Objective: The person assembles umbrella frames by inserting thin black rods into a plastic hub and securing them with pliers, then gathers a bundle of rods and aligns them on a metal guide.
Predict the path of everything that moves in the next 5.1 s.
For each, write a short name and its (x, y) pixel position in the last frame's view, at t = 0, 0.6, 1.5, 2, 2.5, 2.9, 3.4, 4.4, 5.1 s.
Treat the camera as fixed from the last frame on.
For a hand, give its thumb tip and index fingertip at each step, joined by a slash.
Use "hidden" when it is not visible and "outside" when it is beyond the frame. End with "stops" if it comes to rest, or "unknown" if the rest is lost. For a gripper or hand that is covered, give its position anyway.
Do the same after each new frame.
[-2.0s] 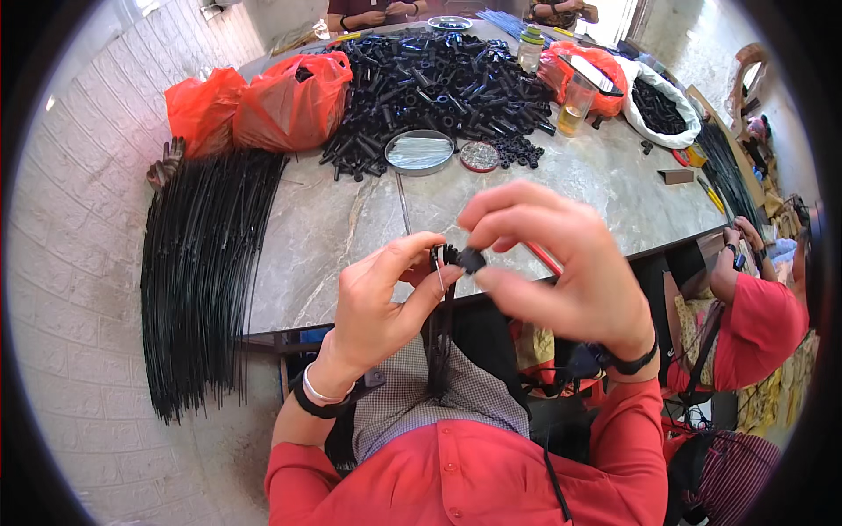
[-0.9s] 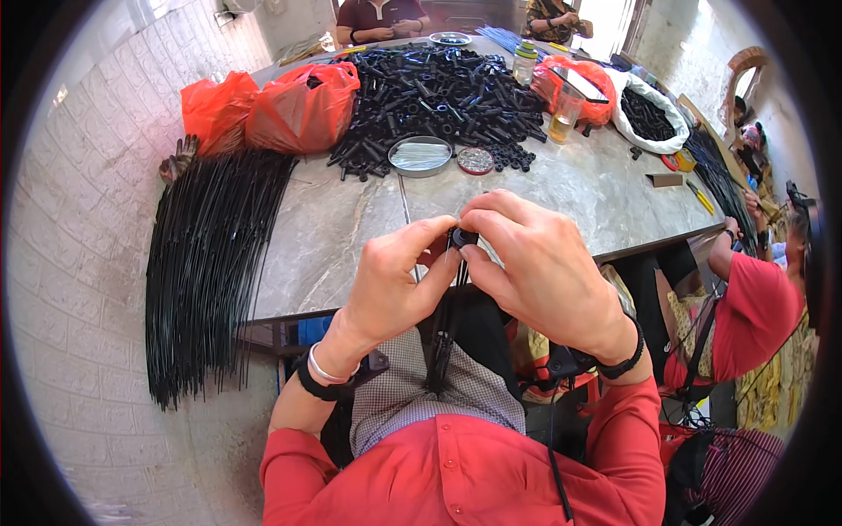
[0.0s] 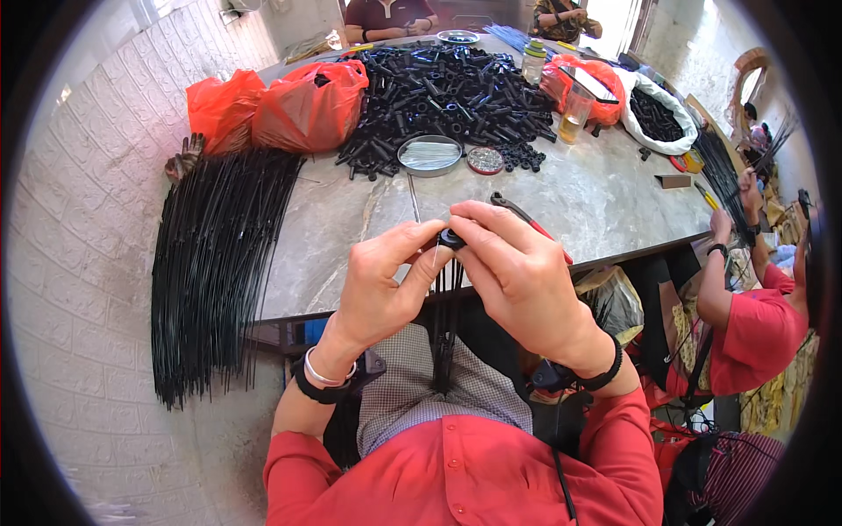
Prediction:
black plastic hub: (451, 239) (431, 243) (422, 254) (423, 245) (426, 238) (430, 239) (435, 235) (439, 245) (430, 237)
left hand: (446, 252)/(445, 224) (437, 254)/(440, 229) (426, 266)/(439, 248) (428, 256)/(443, 246) (426, 244)/(441, 225) (430, 251)/(442, 229) (430, 252)/(437, 220) (452, 269)/(450, 229) (441, 255)/(443, 221)
right hand: (470, 254)/(463, 220) (450, 261)/(449, 225) (443, 289)/(452, 278) (438, 283)/(453, 277) (437, 272)/(452, 263) (445, 268)/(455, 255) (449, 260)/(456, 252) (444, 281)/(448, 268) (438, 274)/(442, 259)

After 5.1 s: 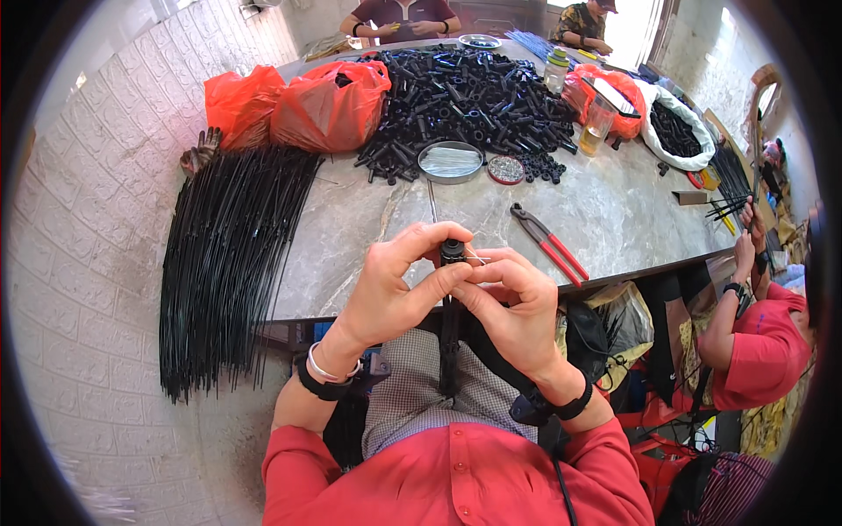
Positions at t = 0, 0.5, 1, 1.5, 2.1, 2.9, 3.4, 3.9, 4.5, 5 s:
bundle of black umbrella ribs: (450, 325) (446, 330) (443, 327) (422, 341) (472, 361) (450, 322) (418, 311) (423, 316) (444, 319) (445, 319)
black plastic hub: (453, 250) (447, 257) (436, 252) (369, 243) (459, 302) (439, 288) (410, 260) (421, 267) (443, 286) (445, 285)
red-handled pliers: (546, 241) (546, 241) (546, 241) (546, 241) (546, 241) (546, 241) (539, 240) (500, 299) (499, 336) (501, 330)
left hand: (463, 269)/(466, 235) (455, 274)/(466, 244) (434, 270)/(458, 217) (334, 266)/(404, 184) (433, 326)/(483, 245) (418, 290)/(458, 259) (386, 250)/(434, 247) (398, 253)/(447, 245) (426, 259)/(464, 268) (429, 261)/(466, 273)
right hand: (458, 288)/(463, 272) (453, 283)/(463, 265) (440, 310)/(436, 295) (503, 289)/(495, 279) (503, 354)/(543, 290) (506, 288)/(500, 292) (541, 271)/(541, 267) (529, 321)/(515, 287) (501, 392)/(513, 359) (513, 370)/(521, 334)

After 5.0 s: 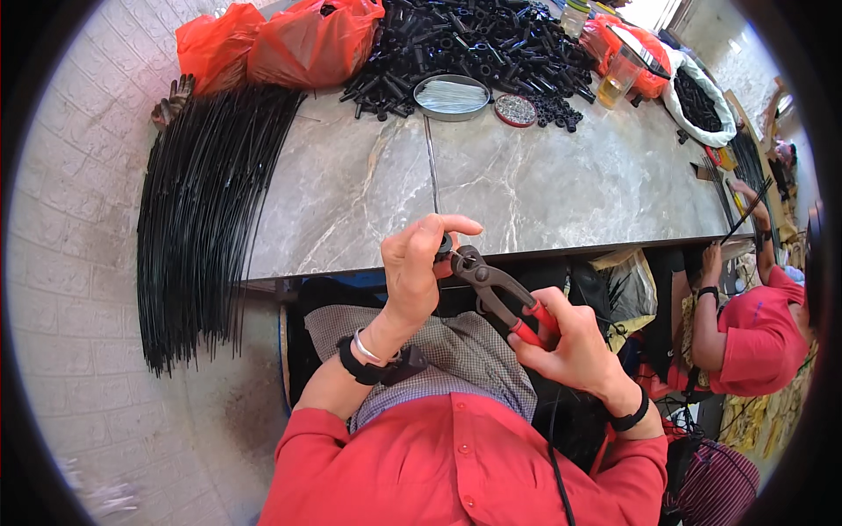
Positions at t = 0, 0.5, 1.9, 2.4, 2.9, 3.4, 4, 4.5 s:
bundle of black umbrella ribs: (442, 287) (439, 290) (418, 300) (419, 303) (411, 297) (410, 299) (404, 285) (420, 262)
black plastic hub: (443, 245) (438, 253) (412, 259) (415, 262) (405, 253) (404, 253) (399, 224) (405, 225)
red-handled pliers: (505, 299) (502, 302) (479, 330) (479, 336) (465, 315) (467, 318) (509, 257) (534, 207)
left hand: (425, 217)/(468, 231) (423, 226)/(463, 245) (396, 228)/(440, 255) (401, 236)/(446, 258) (386, 228)/(435, 252) (380, 227)/(434, 249) (390, 226)/(437, 208) (393, 237)/(421, 228)
right hand: (516, 345)/(528, 304) (511, 341)/(527, 305) (516, 370)/(488, 368) (491, 403)/(499, 361) (501, 355)/(490, 304) (500, 360)/(484, 324) (528, 296)/(525, 281) (540, 166)/(538, 155)

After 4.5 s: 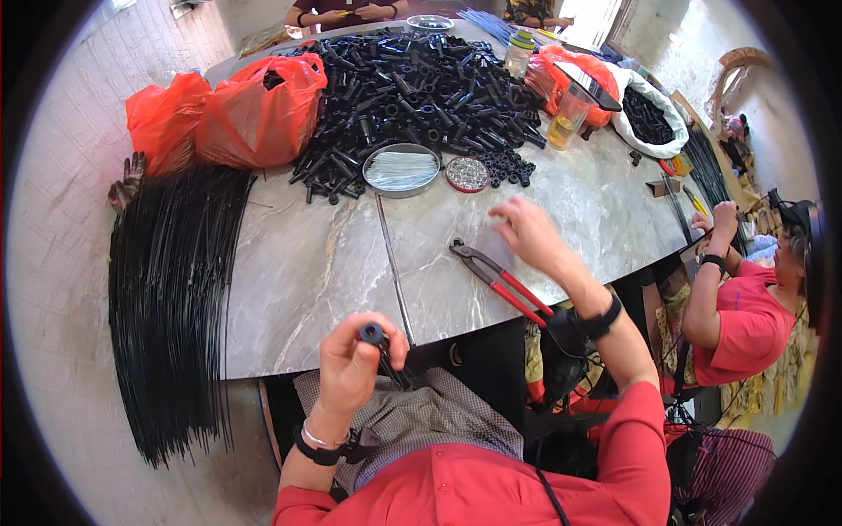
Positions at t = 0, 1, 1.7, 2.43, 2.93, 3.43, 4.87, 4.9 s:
bundle of black umbrella ribs: (392, 368) (390, 370) (385, 430) (412, 417) (403, 406) (410, 402) (414, 411) (414, 409)
black plastic hub: (372, 334) (380, 344) (361, 385) (410, 365) (398, 355) (407, 350) (415, 357) (414, 356)
small metal pin: hidden (487, 168) (476, 295) (429, 366) (412, 360) (421, 353) (429, 358) (428, 356)
left hand: (363, 352)/(388, 330) (372, 362)/(403, 341) (357, 406)/(381, 367) (408, 386)/(427, 342) (398, 372)/(411, 330) (408, 369)/(418, 326) (409, 373)/(429, 335) (409, 371)/(429, 334)
right hand: (498, 226)/(495, 215) (496, 163)/(486, 166) (485, 294)/(472, 289) (450, 371)/(448, 341) (429, 362)/(428, 331) (436, 356)/(437, 327) (439, 358)/(445, 311) (439, 357)/(444, 309)

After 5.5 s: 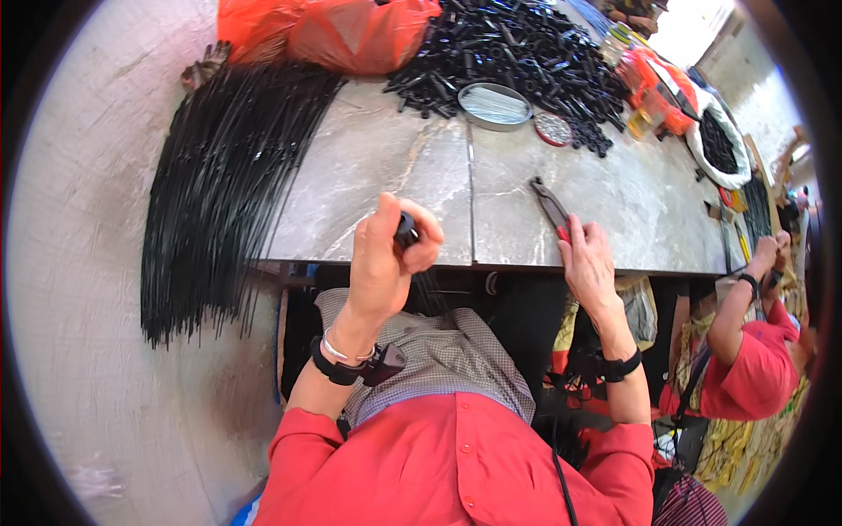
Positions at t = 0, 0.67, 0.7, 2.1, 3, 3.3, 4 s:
bundle of black umbrella ribs: (424, 283) (409, 274) (418, 278) (443, 289) (439, 285) (444, 295) (438, 314)
black plastic hub: (405, 230) (350, 233) (359, 234) (405, 264) (402, 266) (412, 271) (403, 284)
red-handled pliers: (558, 221) (559, 270) (554, 278) (541, 224) stops
small metal pin: hidden hidden hidden hidden (559, 123) (552, 153) (537, 188)
left hand: (375, 195)/(434, 235) (288, 200)/(360, 246) (311, 201)/(376, 246) (377, 232)/(424, 275) (377, 236)/(419, 275) (391, 237)/(427, 280) (386, 251)/(419, 286)
right hand: (564, 243)/(574, 217) (570, 292)/(553, 274) (568, 307)/(548, 280) (561, 134)/(561, 132) (563, 123)/(558, 121) (555, 151)/(551, 149) (543, 192)/(535, 189)

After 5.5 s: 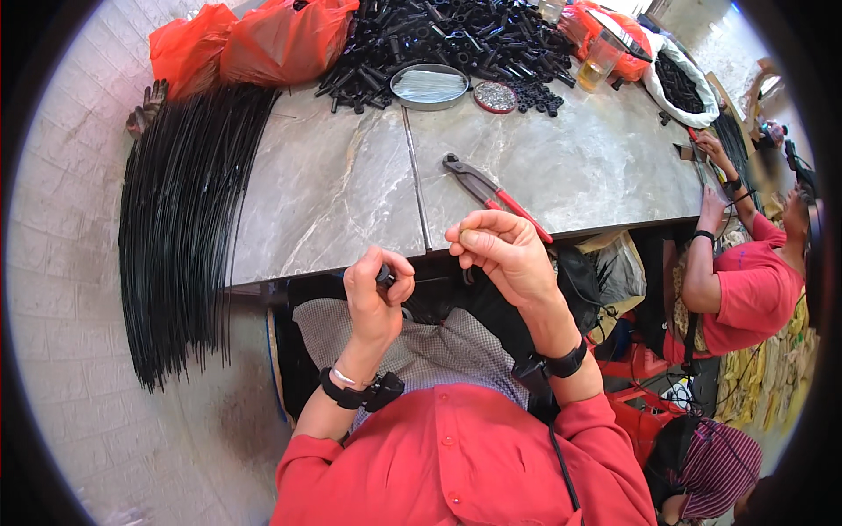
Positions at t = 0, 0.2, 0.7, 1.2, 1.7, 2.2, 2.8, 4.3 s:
black plastic hub: (384, 276) (391, 269) (399, 265) (401, 265) (403, 265) (404, 265) (405, 267) (409, 271)
small metal pin: (454, 238) (431, 248) (406, 262) (409, 261) (410, 264) (411, 264) (412, 267) (416, 271)
left hand: (367, 248)/(404, 272) (370, 238)/(417, 251) (371, 239)/(420, 240) (373, 242)/(421, 242) (375, 242)/(423, 243) (378, 240)/(425, 241) (380, 242)/(426, 244) (384, 245)/(431, 249)
right hand: (472, 232)/(465, 224) (441, 256)/(437, 246) (412, 268)/(406, 260) (417, 268)/(412, 256) (415, 271)/(411, 262) (415, 270)/(413, 263) (418, 271)/(416, 265) (422, 269)/(437, 254)

